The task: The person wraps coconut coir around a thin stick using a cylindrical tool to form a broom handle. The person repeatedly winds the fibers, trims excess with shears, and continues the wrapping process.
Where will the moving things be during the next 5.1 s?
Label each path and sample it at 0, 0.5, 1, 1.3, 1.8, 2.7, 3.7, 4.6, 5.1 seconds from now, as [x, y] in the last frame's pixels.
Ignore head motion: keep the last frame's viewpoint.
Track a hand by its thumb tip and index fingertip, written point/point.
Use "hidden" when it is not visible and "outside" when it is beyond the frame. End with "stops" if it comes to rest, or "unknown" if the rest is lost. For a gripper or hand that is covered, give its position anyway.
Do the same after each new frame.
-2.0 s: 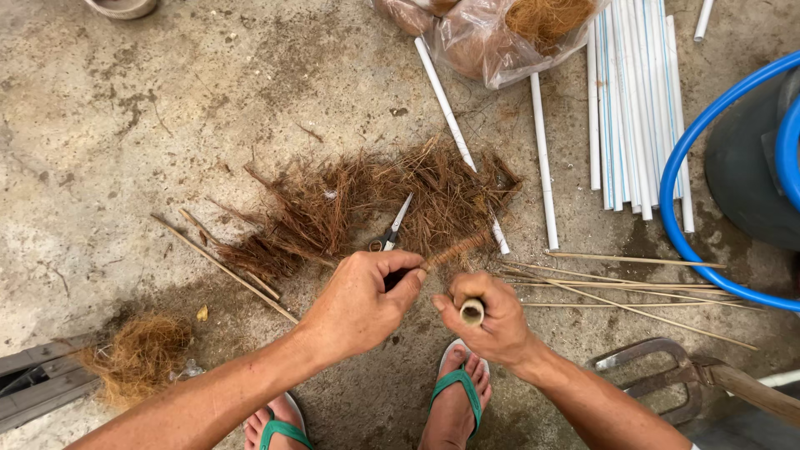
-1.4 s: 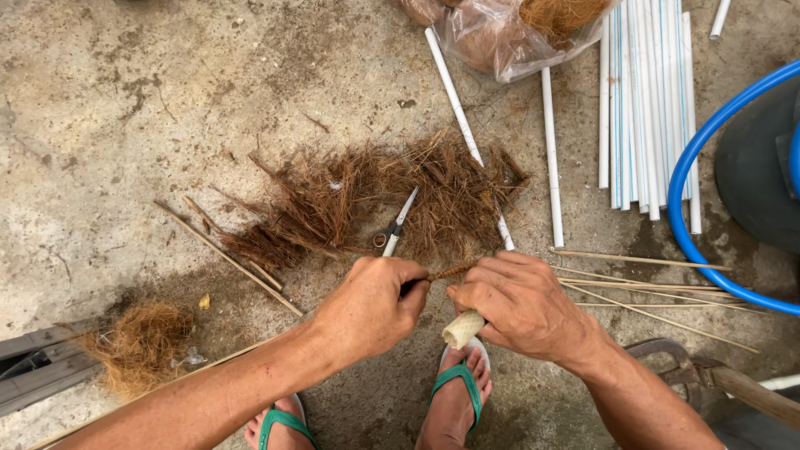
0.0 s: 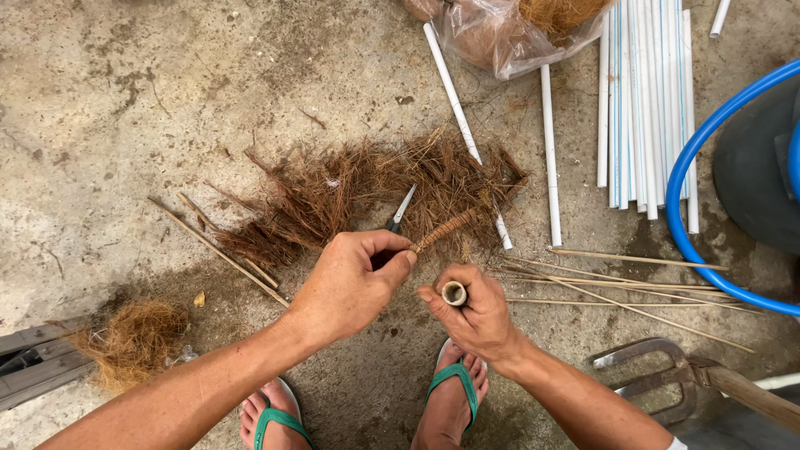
thin stick wrapped with coir: [429, 239] [417, 273] [438, 297] [416, 240] [410, 223] [415, 242] [428, 274] [426, 253] [426, 258]
cream cylindrical thread spool: [454, 294] [433, 333] [446, 244] [468, 260] [441, 303] [425, 355] [452, 251] [458, 309] [424, 355]
left hand: [412, 258]/[414, 255] [402, 283]/[412, 278] [409, 316]/[418, 320] [395, 266]/[400, 267] [384, 251]/[379, 224] [388, 267]/[387, 261] [400, 297]/[400, 298] [407, 273]/[411, 267] [403, 277]/[403, 276]
right hand: [423, 297]/[442, 286] [436, 306]/[437, 300] [422, 275]/[443, 262] [432, 268]/[450, 273] [412, 290]/[432, 289] [417, 311]/[429, 319] [424, 280]/[441, 272] [418, 300]/[442, 299] [420, 315]/[430, 316]

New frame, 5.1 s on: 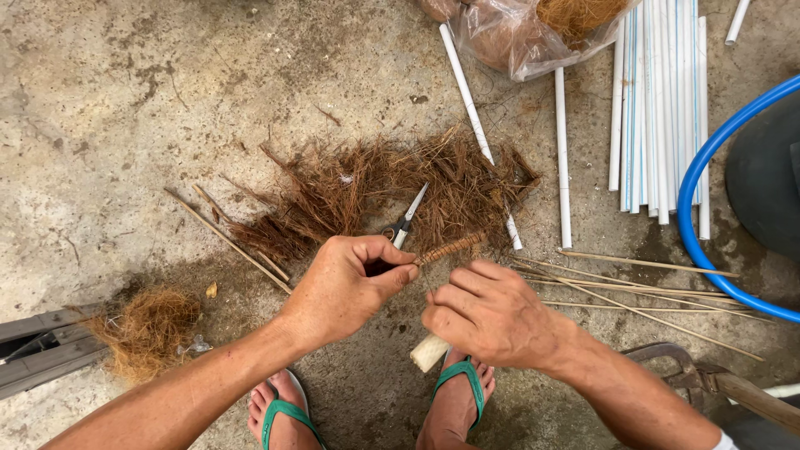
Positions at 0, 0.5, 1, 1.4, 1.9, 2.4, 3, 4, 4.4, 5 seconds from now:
thin stick wrapped with coir: [434, 255] [446, 305] [434, 252] [434, 240] [425, 236] [414, 278] [422, 251] [425, 234] [435, 240] [441, 240]
cream cylindrical thread spool: [430, 351] [447, 254] [457, 250] [466, 300] [420, 347] [436, 332] [458, 246] [475, 248] [480, 242] [485, 243]
left hand: [411, 274]/[410, 273] [425, 315]/[418, 323] [406, 274]/[408, 277] [405, 260]/[406, 256] [404, 260]/[394, 265] [405, 287]/[397, 294] [391, 282]/[396, 268] [403, 255]/[397, 252] [403, 258]/[405, 260] [410, 264]/[421, 260]
right hand: [427, 312]/[437, 313] [431, 290]/[451, 270] [433, 263]/[439, 274] [422, 294]/[442, 290] [418, 317]/[424, 313] [421, 291]/[433, 293] [425, 261]/[445, 278] [432, 258]/[449, 256] [434, 252]/[422, 243] [442, 253]/[428, 247]

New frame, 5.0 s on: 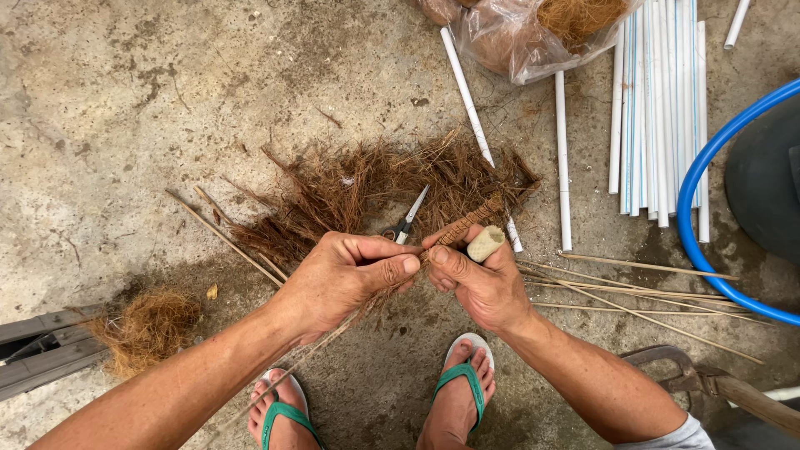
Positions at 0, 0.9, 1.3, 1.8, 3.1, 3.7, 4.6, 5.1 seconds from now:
thin stick wrapped with coir: [442, 241] [443, 241] [435, 236] [423, 206] outside [325, 306] [282, 233] [308, 302]
cream cylindrical thread spool: [486, 244] [483, 247] [491, 248] [495, 291] [199, 338] [349, 215] [335, 357] [341, 429]
left hand: [412, 265]/[423, 261] [413, 274]/[424, 278] [413, 265]/[419, 273] [395, 241]/[410, 231] [236, 335]/[250, 329] [287, 356]/[296, 335] [257, 282]/[251, 268] [299, 312]/[301, 322]
right hand: [444, 254]/[430, 248] [438, 257]/[429, 249] [453, 252]/[437, 231] [434, 292]/[440, 279] [169, 379]/[210, 344] [331, 266]/[352, 254] [316, 347]/[337, 327] [333, 394]/[349, 385]

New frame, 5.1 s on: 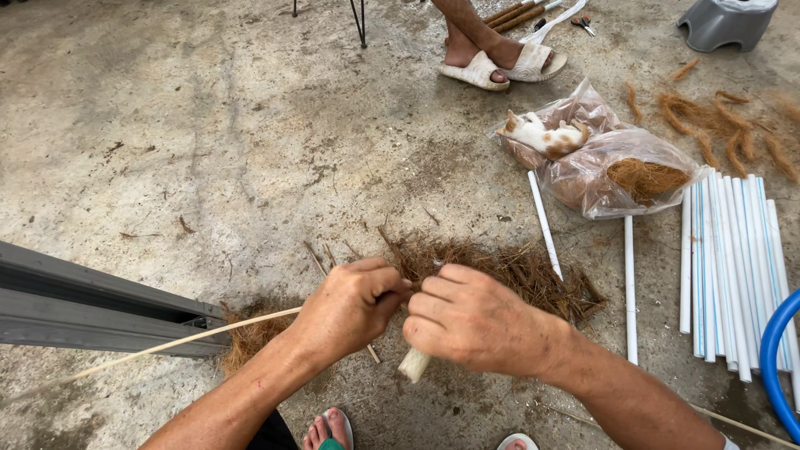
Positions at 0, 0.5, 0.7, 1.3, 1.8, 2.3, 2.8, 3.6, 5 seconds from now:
thin stick wrapped with coir: [411, 286] [451, 316] [437, 279] [413, 241] [425, 254] [453, 334] [419, 246] [421, 250] [452, 343]
cream cylindrical thread spool: [415, 363] [463, 260] [451, 260] [439, 300] [420, 352] [466, 278] [455, 284] [428, 317] [461, 285]
left hand: [404, 291]/[403, 298] [424, 330]/[416, 330] [410, 301]/[405, 294] [394, 260]/[387, 263] [395, 273]/[394, 279] [410, 346]/[407, 348] [387, 271]/[384, 268] [401, 272]/[390, 270] [429, 356]/[407, 349]
right hand: [416, 337]/[429, 331] [441, 296]/[461, 288] [434, 288]/[438, 278] [405, 297]/[430, 300] [410, 325]/[424, 321] [436, 313]/[463, 301] [421, 289]/[435, 294] [399, 309]/[426, 301] [441, 332]/[462, 312]

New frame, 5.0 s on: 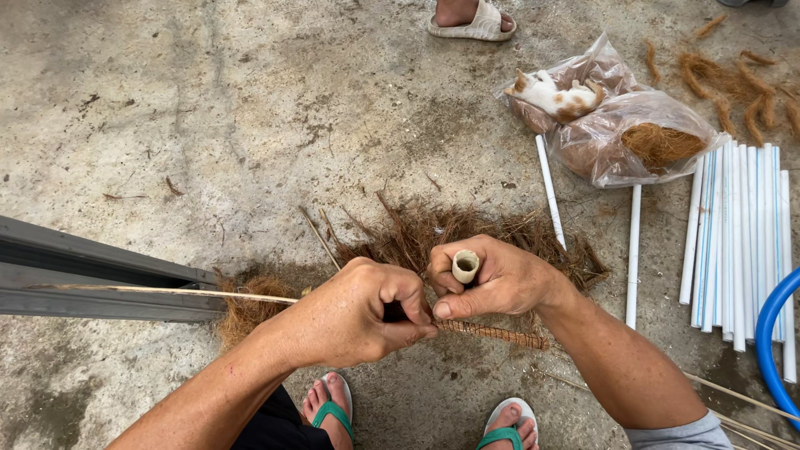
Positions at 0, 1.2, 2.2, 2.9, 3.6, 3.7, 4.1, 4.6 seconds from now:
thin stick wrapped with coir: [456, 326] [427, 212] [426, 239] [454, 317] [435, 227] [433, 227] [428, 226] [289, 287]
cream cylindrical thread spool: [465, 265] [462, 235] [404, 333] [475, 262] [470, 251] [464, 275] [414, 320] [464, 311]
left hand: [431, 339]/[408, 332] [398, 239]/[393, 238] [405, 255]/[399, 252] [426, 325]/[415, 319] [411, 250]/[402, 250] [412, 246]/[401, 247] [405, 245]/[395, 248] [422, 317]/[410, 316]
right hand: [443, 313]/[466, 292] [431, 247]/[445, 254] [415, 309]/[415, 301] [448, 297]/[471, 285] [433, 267]/[448, 271] [418, 277]/[443, 281] [407, 310]/[418, 292] [431, 314]/[458, 301]

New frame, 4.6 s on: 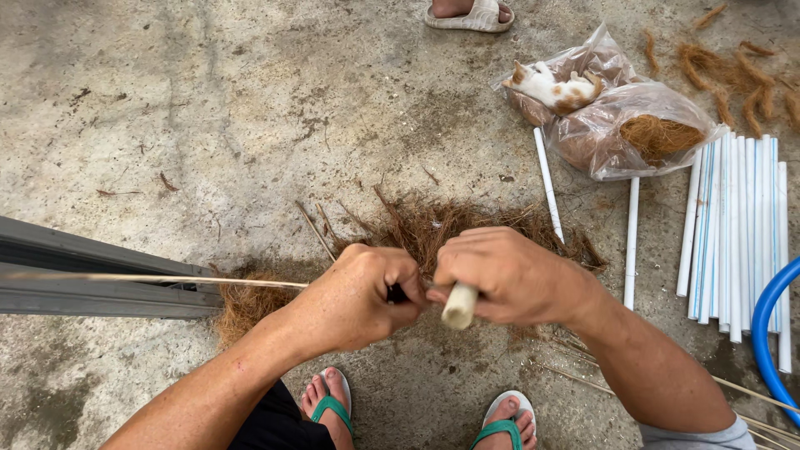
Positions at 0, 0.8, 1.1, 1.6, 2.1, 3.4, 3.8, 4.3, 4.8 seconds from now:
thin stick wrapped with coir: [281, 284] [439, 232] [431, 224] [423, 217] [419, 281] [422, 204] [412, 200] [418, 269] [455, 275]
cream cylindrical thread spool: [460, 305] [475, 255] [438, 291] [413, 332] [451, 320] [431, 279] [409, 326] [456, 303] [468, 228]
left hand: [418, 311]/[406, 310] [412, 257]/[404, 253] [406, 246]/[396, 247] [396, 237]/[386, 241] [409, 286]/[401, 291] [397, 229]/[388, 234] [386, 226]/[375, 229] [405, 283]/[395, 288] [424, 295]/[413, 291]
right hand: [427, 308]/[454, 295] [433, 266]/[445, 267] [409, 279]/[434, 275] [407, 309]/[418, 301] [425, 310]/[441, 291] [401, 272]/[427, 270] [404, 292]/[416, 293] [421, 285]/[447, 280] [437, 259]/[449, 255]

